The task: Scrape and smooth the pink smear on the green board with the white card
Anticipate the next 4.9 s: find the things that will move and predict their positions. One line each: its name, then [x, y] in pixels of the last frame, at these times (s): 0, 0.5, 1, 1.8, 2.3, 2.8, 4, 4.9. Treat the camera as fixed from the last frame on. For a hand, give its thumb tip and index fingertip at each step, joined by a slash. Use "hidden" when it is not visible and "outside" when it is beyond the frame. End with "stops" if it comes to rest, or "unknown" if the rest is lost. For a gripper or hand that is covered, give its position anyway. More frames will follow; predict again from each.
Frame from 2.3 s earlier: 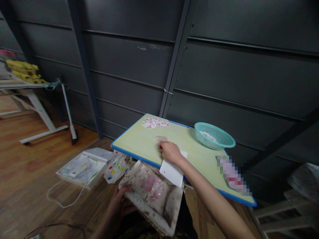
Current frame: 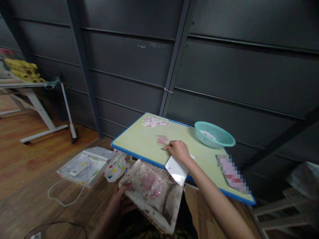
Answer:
white scraper card: [178, 171] [180, 171] [180, 171] [185, 170] [180, 156] hidden [184, 178] [182, 175]
right hand: [166, 147]/[169, 150] [173, 148]/[169, 150] [169, 147]/[167, 152] [173, 143]/[175, 150] [185, 140]/[186, 148] unknown

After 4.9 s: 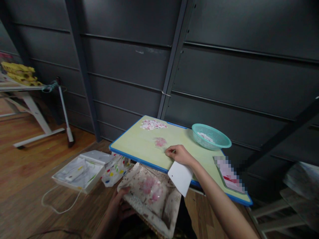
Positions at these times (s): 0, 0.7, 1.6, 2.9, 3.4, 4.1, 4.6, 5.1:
white scraper card: [180, 177] [181, 177] [180, 177] [182, 178] [187, 177] [184, 147] [177, 148] [167, 151]
right hand: [169, 154]/[165, 156] [167, 156]/[166, 156] [166, 153]/[167, 155] [170, 157]/[168, 156] [172, 157]/[168, 157] [198, 126]/[191, 136] [180, 143]/[184, 148] [170, 150]/[173, 155]

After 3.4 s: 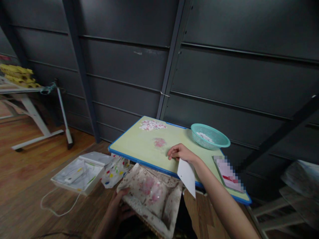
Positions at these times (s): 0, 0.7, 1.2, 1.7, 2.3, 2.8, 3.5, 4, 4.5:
white scraper card: [186, 177] [183, 147] [177, 148] [166, 152] [169, 149] [170, 154] [166, 148] [170, 147] [163, 152]
right hand: [172, 157]/[168, 157] [197, 126]/[190, 136] [179, 143]/[183, 148] [169, 151]/[173, 155] [174, 148]/[175, 151] [174, 155]/[173, 154] [170, 147]/[170, 147] [173, 144]/[174, 146] [167, 148]/[166, 150]

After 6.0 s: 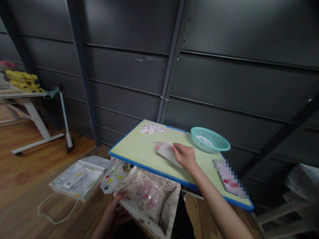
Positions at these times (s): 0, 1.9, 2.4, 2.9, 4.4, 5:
white scraper card: [169, 153] [173, 146] [174, 150] [174, 151] [171, 153] [166, 159]
left hand: [127, 192]/[124, 189] [125, 196]/[123, 194] [125, 194]/[123, 196] [125, 194]/[122, 197] [126, 192]/[123, 194] [125, 191]/[124, 191]
right hand: [173, 147]/[170, 148] [176, 143]/[175, 141] [175, 145]/[174, 144] [176, 146]/[174, 144] [172, 150]/[172, 149] [168, 153]/[166, 152]

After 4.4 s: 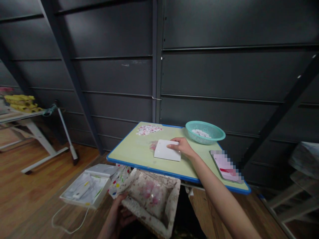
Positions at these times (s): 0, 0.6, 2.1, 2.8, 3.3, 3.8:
white scraper card: [167, 150] [163, 156] [171, 148] [169, 149] [167, 148] [170, 152]
right hand: [168, 147]/[169, 146] [164, 151]/[163, 150] [172, 141]/[172, 143] [170, 141]/[171, 143] [168, 143]/[169, 144] [169, 145]/[170, 145]

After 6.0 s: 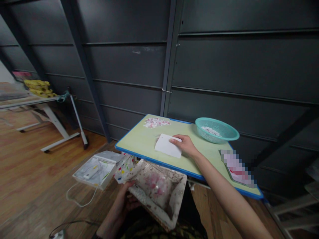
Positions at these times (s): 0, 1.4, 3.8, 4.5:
white scraper card: [168, 146] [180, 148] [175, 147] [170, 150]
right hand: [170, 140]/[170, 141] [180, 140]/[183, 142] [176, 139]/[180, 142] [173, 142]/[176, 144]

